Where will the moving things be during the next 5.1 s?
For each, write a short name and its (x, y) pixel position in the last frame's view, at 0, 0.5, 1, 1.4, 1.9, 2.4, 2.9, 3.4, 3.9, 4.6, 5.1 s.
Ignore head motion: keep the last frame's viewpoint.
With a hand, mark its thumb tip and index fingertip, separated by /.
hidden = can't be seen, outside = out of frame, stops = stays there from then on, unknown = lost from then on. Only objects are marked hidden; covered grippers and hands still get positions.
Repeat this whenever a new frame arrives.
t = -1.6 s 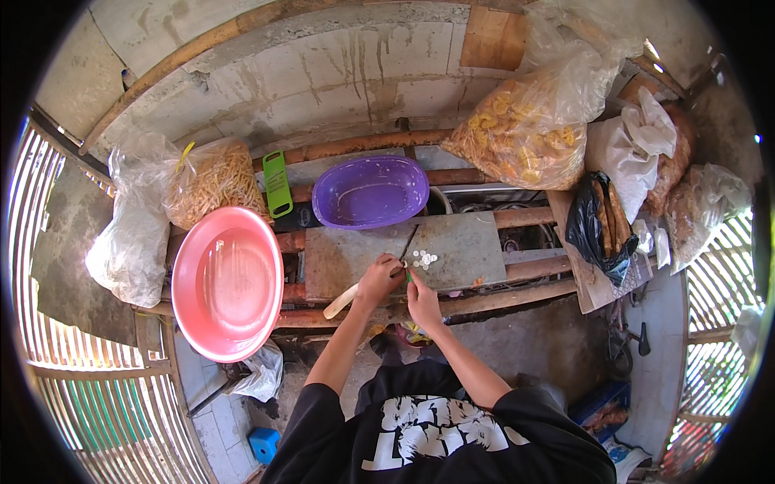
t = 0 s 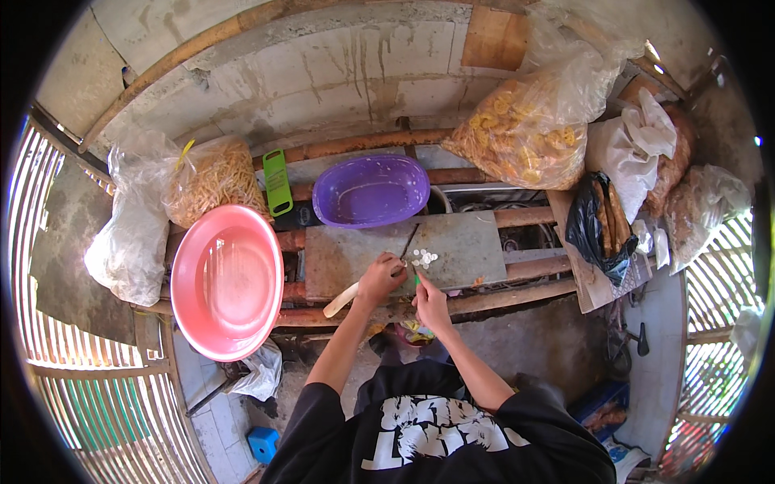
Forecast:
right hand: (417, 292)/(416, 277) (420, 287)/(422, 267) (406, 286)/(414, 279) (404, 283)/(410, 280) (406, 282)/(408, 280) (405, 279)/(408, 275) (413, 286)/(417, 282) (407, 283)/(411, 281) (405, 281)/(408, 278) (415, 288)/(413, 279) (419, 286)/(418, 270)

